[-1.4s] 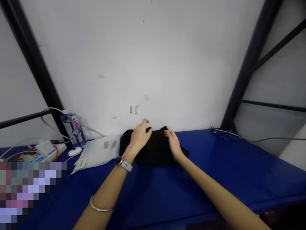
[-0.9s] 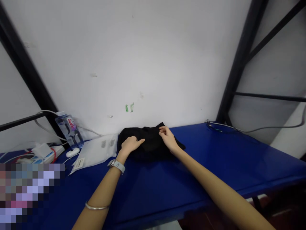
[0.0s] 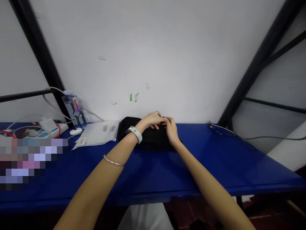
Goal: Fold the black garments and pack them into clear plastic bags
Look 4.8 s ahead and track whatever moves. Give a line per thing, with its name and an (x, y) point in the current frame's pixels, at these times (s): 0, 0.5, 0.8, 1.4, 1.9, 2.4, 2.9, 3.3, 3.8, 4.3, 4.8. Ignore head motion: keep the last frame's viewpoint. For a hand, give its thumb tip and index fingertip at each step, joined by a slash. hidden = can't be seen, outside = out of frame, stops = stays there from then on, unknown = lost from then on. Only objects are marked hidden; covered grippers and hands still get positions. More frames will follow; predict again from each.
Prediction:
black garment: (156, 132) (154, 130) (152, 130) (151, 130) (150, 132) (150, 131) (149, 130) (148, 130) (148, 130) (146, 128) (145, 130)
clear plastic bag: (99, 134) (99, 133) (100, 132) (98, 133) (98, 133) (105, 130) (124, 132) stops
left hand: (164, 118)/(159, 117) (113, 125)/(111, 126) (111, 129)/(108, 130) (116, 131)/(109, 132) (110, 130)/(107, 131) (117, 128)/(117, 130) (134, 135)/(134, 138) (139, 136)/(138, 139) (137, 132)/(138, 135) stops
right hand: (166, 119)/(164, 118) (140, 150)/(146, 130) (142, 140)/(146, 130) (140, 143)/(145, 130) (152, 128)/(146, 126) (155, 132)/(149, 126) (150, 140)/(154, 124) (151, 135)/(148, 124) (148, 147)/(137, 135) (137, 137)/(135, 129) (141, 137)/(137, 133)

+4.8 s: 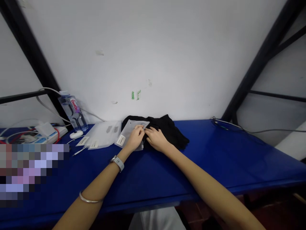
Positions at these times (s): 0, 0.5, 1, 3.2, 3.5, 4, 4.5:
black garment: (151, 129) (145, 128) (143, 130) (144, 126) (145, 129) (144, 127) (145, 125)
clear plastic bag: (132, 134) (131, 130) (131, 130) (146, 124) (146, 127) (145, 125) (146, 123)
left hand: (142, 131)/(142, 134) (141, 129)/(142, 132) (142, 129)/(141, 133) (148, 132)/(147, 130) (140, 142)/(140, 136) (139, 138)/(138, 141) (142, 131)/(140, 136)
right hand: (147, 137)/(142, 133) (138, 133)/(137, 130) (141, 132)/(140, 132) (139, 129)/(139, 126) (144, 138)/(141, 125) (141, 127)/(144, 123) (145, 136)/(143, 133)

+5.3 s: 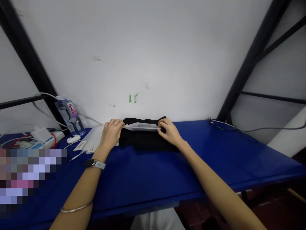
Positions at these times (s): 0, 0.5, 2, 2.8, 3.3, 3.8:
black garment: (142, 127) (142, 136) (192, 130) stops
clear plastic bag: (142, 127) (142, 136) (194, 130) stops
black garment: (146, 141) (146, 141) (150, 140) (148, 135) (152, 145) (144, 147)
left hand: (123, 127)/(127, 126) (134, 135)/(142, 130) (129, 130)/(132, 130) (119, 122)/(118, 123) (116, 154)/(113, 156) (116, 143)/(113, 140)
right hand: (158, 129)/(158, 130) (151, 138)/(141, 130) (170, 124)/(168, 119) (180, 122)/(179, 123) (185, 148)/(185, 150) (159, 143)/(155, 136)

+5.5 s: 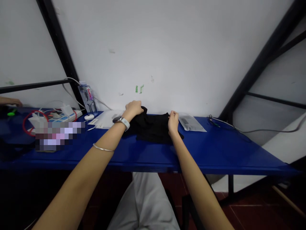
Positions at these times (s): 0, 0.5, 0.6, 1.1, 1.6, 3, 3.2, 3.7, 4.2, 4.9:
black garment: (154, 123) (157, 125) (154, 124) (155, 126) (149, 125) (148, 118) (153, 118) (164, 117) (159, 120) (152, 123)
clear plastic bag: (108, 119) (108, 119) (108, 119) (108, 119) (108, 119) (108, 119) (108, 119) (108, 119) (110, 118) (131, 121)
left hand: (142, 111)/(141, 108) (161, 114)/(158, 116) (150, 113)/(148, 115) (114, 118)/(115, 118) (138, 115)/(140, 117) (154, 126)/(152, 115) (154, 127)/(152, 115) (124, 116)/(126, 115) (114, 121)/(114, 120) (145, 129)/(144, 129)

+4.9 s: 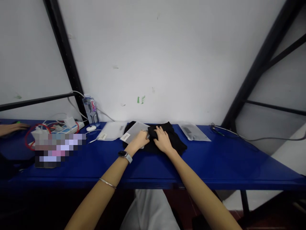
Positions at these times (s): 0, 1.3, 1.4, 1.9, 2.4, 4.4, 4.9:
black garment: (154, 134) (149, 134) (149, 134) (148, 135) (144, 134) (141, 132) (140, 130)
clear plastic bag: (134, 132) (133, 133) (134, 133) (133, 132) (134, 132) (139, 131) (140, 130)
left hand: (147, 139)/(147, 140) (144, 131)/(147, 133) (144, 131)/(147, 133) (145, 131)/(147, 134) (145, 130)/(147, 133) (146, 143)/(142, 140) (139, 142)/(141, 145)
right hand: (156, 138)/(154, 130) (145, 137)/(142, 130) (147, 140)/(144, 130) (149, 138)/(144, 134) (143, 133)/(140, 132) (146, 136)/(142, 135) (140, 144)/(141, 145)

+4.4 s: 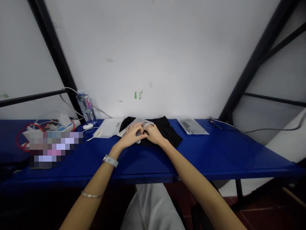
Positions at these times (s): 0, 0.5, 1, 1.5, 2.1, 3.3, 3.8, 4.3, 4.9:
black garment: (139, 128) (139, 126) (144, 129) (141, 129) (147, 125) (191, 119) stops
clear plastic bag: (137, 127) (138, 126) (143, 129) (141, 129) (146, 125) (192, 120) stops
black garment: hidden hidden (148, 137) (148, 137) (148, 137) (144, 130) (144, 124) (144, 130) (145, 129)
left hand: (145, 139)/(141, 136) (138, 138)/(140, 141) (140, 139)/(143, 142) (126, 133)/(132, 126) (130, 131)/(136, 121) (126, 119)/(126, 119) (125, 114)/(125, 116) (124, 133)/(125, 129) (127, 121)/(126, 119)
right hand: (145, 132)/(141, 131) (139, 140)/(140, 141) (156, 127)/(156, 129) (154, 132)/(154, 133) (164, 130)/(154, 121) (163, 121)/(158, 117) (170, 118)/(169, 117) (166, 129)/(163, 126) (160, 127)/(158, 126)

